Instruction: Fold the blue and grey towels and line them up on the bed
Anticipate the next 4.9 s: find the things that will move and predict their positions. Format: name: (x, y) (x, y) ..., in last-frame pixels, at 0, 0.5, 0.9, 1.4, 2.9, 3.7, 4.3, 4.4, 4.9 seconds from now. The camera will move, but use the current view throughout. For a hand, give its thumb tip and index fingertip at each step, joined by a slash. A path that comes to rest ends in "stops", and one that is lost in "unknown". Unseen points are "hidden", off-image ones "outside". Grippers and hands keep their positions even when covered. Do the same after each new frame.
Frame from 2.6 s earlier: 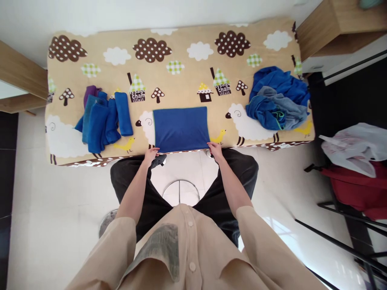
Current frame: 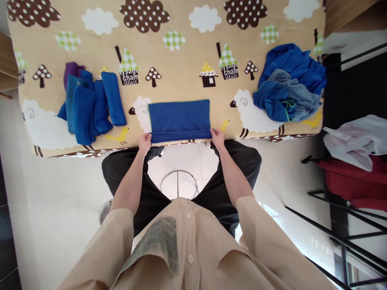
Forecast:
left hand: (152, 132)/(151, 138) (153, 133)/(151, 138) (152, 134)/(150, 137) (161, 144)/(163, 136) (150, 133)/(150, 136) (151, 135)/(148, 133) (159, 141)/(161, 131) (157, 141)/(160, 130) (151, 136)/(154, 130)
right hand: (209, 127)/(209, 132) (209, 127)/(208, 132) (210, 128)/(210, 132) (203, 137)/(201, 131) (212, 128)/(211, 130) (212, 129)/(213, 128) (203, 136)/(202, 128) (205, 138)/(202, 128) (210, 130)/(208, 125)

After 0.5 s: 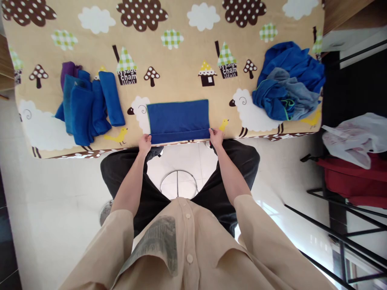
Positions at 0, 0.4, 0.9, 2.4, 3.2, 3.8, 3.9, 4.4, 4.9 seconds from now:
left hand: (152, 133)/(151, 137) (151, 133)/(150, 137) (161, 144)/(162, 136) (149, 133)/(149, 135) (150, 135)/(148, 133) (158, 141)/(160, 131) (156, 141)/(160, 130) (150, 136)/(153, 130) (149, 129)/(148, 130)
right hand: (209, 126)/(208, 131) (209, 127)/(210, 131) (203, 137)/(200, 130) (211, 127)/(210, 129) (212, 128)/(212, 127) (203, 136)/(202, 127) (204, 137)/(201, 127) (209, 129)/(207, 124) (212, 123)/(210, 125)

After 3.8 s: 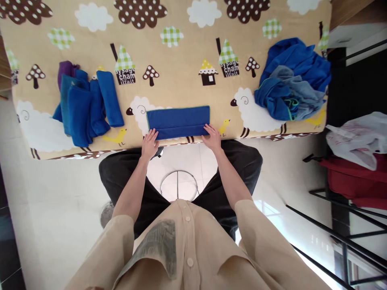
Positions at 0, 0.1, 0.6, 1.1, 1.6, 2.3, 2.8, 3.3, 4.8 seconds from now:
left hand: (158, 142)/(160, 131) (156, 142)/(159, 131) (150, 137)/(153, 131) (148, 129)/(147, 131) (148, 132)/(145, 132) (156, 140)/(158, 127) (151, 134)/(154, 126) (149, 118)/(148, 120) (157, 119)/(161, 121)
right hand: (203, 136)/(202, 127) (204, 138)/(202, 127) (210, 130)/(208, 125) (212, 123)/(211, 125) (210, 124)/(211, 127) (203, 135)/(200, 125) (209, 128)/(206, 121) (208, 113)/(208, 117) (197, 117)/(197, 112)

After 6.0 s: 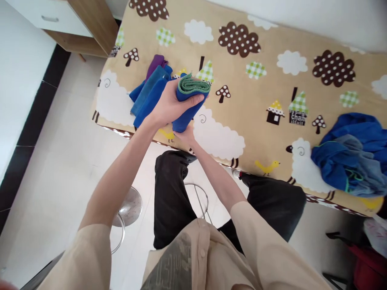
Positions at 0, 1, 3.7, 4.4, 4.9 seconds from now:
blue towel with green trim: (189, 103) (178, 107) (170, 99) stops
blue towel with green trim: (334, 165) (334, 165) (330, 158) (277, 168) (264, 163)
left hand: (202, 100)/(199, 90) (182, 99)/(179, 88) (206, 149)/(198, 148) (222, 171)/(216, 160) (215, 157)/(212, 157)
right hand: (173, 131)/(177, 127) (169, 132)/(171, 129) (284, 155)/(282, 153) (242, 174)/(239, 166) (227, 167)/(226, 157)

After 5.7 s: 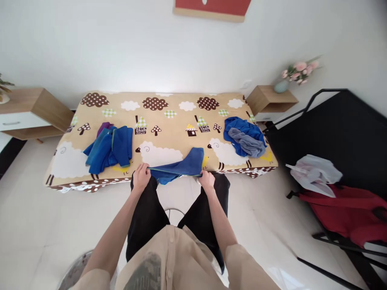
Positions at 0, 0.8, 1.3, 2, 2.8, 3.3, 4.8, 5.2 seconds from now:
blue towel with green trim: (180, 167) (187, 180) (202, 168) (183, 154) (179, 157) (182, 119) (178, 149) (177, 147)
left hand: (146, 170)/(150, 169) (146, 163)/(152, 162) (139, 147)/(143, 146) (111, 120)/(112, 120) (117, 133)/(119, 135) (117, 98)/(122, 100) unknown
right hand: (201, 177)/(200, 174) (236, 180)/(246, 180) (264, 162)/(264, 171) (260, 147)/(259, 145) (246, 152)/(242, 153) (240, 111)/(238, 106) (210, 166)/(212, 165) (196, 152)/(197, 146)

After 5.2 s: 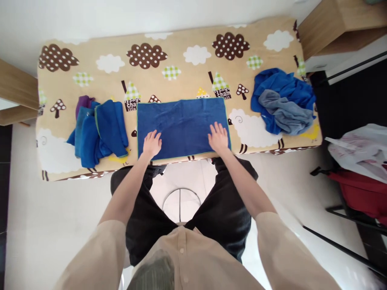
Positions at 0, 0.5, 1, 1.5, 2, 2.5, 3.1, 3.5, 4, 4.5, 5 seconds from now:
left hand: (160, 140)/(160, 134) (172, 147)/(172, 136) (172, 147)/(172, 136) (170, 146)/(171, 137) (153, 147)/(148, 138) (154, 148)/(149, 138) (155, 148)/(149, 139) (155, 148)/(150, 139) (154, 148)/(149, 138) (154, 145)/(149, 136) (188, 127)/(192, 120)
right hand: (210, 134)/(211, 124) (180, 141)/(181, 130) (218, 143)/(222, 135) (218, 145)/(222, 136) (219, 145)/(223, 136) (183, 128)/(185, 119) (211, 106)/(216, 99) (218, 108)/(221, 102) (197, 133)/(203, 126) (191, 143)/(195, 134) (191, 145)/(195, 136)

